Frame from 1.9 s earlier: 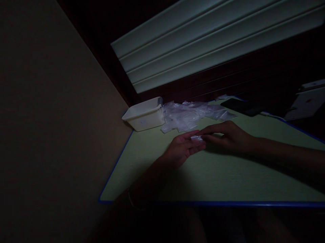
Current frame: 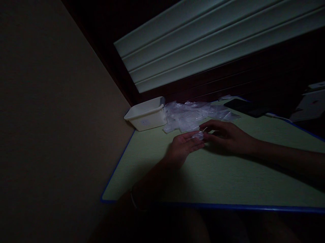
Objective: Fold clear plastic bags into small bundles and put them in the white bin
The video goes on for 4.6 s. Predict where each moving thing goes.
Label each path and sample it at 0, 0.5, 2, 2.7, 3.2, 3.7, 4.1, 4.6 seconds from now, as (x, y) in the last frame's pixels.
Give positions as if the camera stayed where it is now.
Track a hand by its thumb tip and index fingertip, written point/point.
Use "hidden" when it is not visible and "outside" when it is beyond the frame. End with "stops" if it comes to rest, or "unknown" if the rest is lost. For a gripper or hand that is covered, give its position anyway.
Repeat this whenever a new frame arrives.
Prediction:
small folded clear plastic bag: (199, 136) (168, 122) hidden hidden hidden hidden hidden hidden
large clear plastic bag: hidden hidden hidden hidden hidden (184, 108) (178, 94) (198, 106)
left hand: (200, 138)/(201, 132) (176, 119)/(174, 113) (164, 112)/(163, 112) unknown
right hand: (204, 137)/(199, 130) (205, 135)/(200, 131) (206, 135)/(200, 134) (207, 135)/(201, 135) (206, 135)/(200, 135) (206, 135)/(201, 136) (206, 132)/(202, 133) (209, 126)/(219, 97)

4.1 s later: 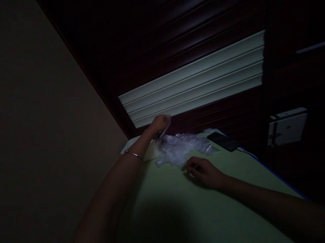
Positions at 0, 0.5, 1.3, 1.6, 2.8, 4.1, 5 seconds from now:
large clear plastic bag: (166, 133) (180, 146) (187, 152) (183, 150) (197, 176) (203, 196) (207, 200)
left hand: (169, 119)/(168, 124) (184, 131)/(181, 140) (172, 153)/(169, 151) (168, 151)/(167, 152) (191, 168)/(192, 168) (185, 173)/(187, 170) (200, 184)/(194, 176)
right hand: (188, 169)/(186, 169) (188, 165)/(194, 139) unknown

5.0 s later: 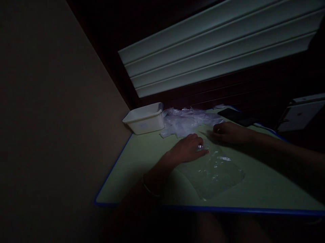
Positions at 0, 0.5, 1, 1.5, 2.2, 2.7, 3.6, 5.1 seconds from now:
left hand: (209, 153)/(203, 147) (199, 138)/(198, 140) (181, 129)/(180, 126) (211, 153)/(204, 146) (219, 168)/(202, 136) (214, 169)/(201, 136) (196, 175)/(195, 161) (199, 147)/(197, 145)
right hand: (209, 135)/(216, 137) (209, 147)/(213, 150) (207, 152)/(208, 154) (205, 139)/(200, 133) (203, 145)/(194, 134) (204, 150)/(195, 135) (204, 152)/(198, 135) (211, 127)/(211, 128)

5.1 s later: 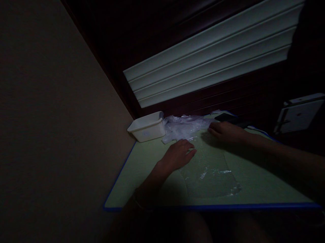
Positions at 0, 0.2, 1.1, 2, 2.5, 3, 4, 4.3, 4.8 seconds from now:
left hand: (196, 151)/(195, 149) (200, 146)/(198, 147) (202, 153)/(202, 152) (201, 150)/(206, 149) (203, 153)/(207, 151) (203, 154)/(207, 152) (203, 153)/(206, 152) (198, 146)/(198, 151) (200, 150)/(203, 151)
right hand: (207, 131)/(209, 133) (214, 131)/(224, 135) (207, 131)/(216, 138) (205, 128)/(210, 139) (205, 129)/(213, 141) (206, 136)/(207, 137) (207, 136)/(209, 138) (207, 140)/(210, 143) (205, 140)/(208, 144)

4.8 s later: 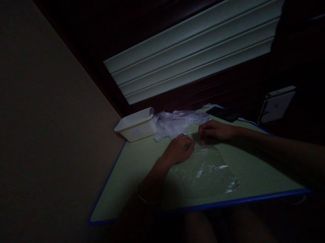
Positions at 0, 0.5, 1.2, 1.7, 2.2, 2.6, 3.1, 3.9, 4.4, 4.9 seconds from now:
left hand: (194, 145)/(197, 146) (185, 142)/(188, 143) (191, 150)/(186, 148) (186, 146)/(189, 146) (177, 140)/(182, 138) (170, 140)/(170, 144) (176, 140)/(174, 143) (189, 138)/(187, 142) (190, 140)/(192, 142) (188, 142)/(191, 141)
right hand: (199, 135)/(202, 139) (196, 133)/(191, 130) (195, 132)/(193, 129) (196, 134)/(194, 134) stops

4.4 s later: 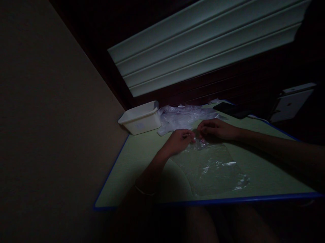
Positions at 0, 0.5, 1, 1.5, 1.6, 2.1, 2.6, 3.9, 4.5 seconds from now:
left hand: (195, 136)/(197, 138) (193, 137)/(196, 136) (174, 141)/(172, 144) (174, 155)/(172, 154) (172, 153)/(172, 153) (177, 142)/(175, 143) (186, 132)/(187, 136) (191, 133)/(194, 134) (194, 135)/(197, 135)
right hand: (200, 131)/(200, 133) (200, 129)/(200, 131) (200, 129)/(201, 132) (199, 132)/(201, 135) (199, 132)/(201, 134) (200, 133)/(200, 135) (200, 133)/(200, 135) (200, 140)/(196, 140) (201, 141)/(197, 142)

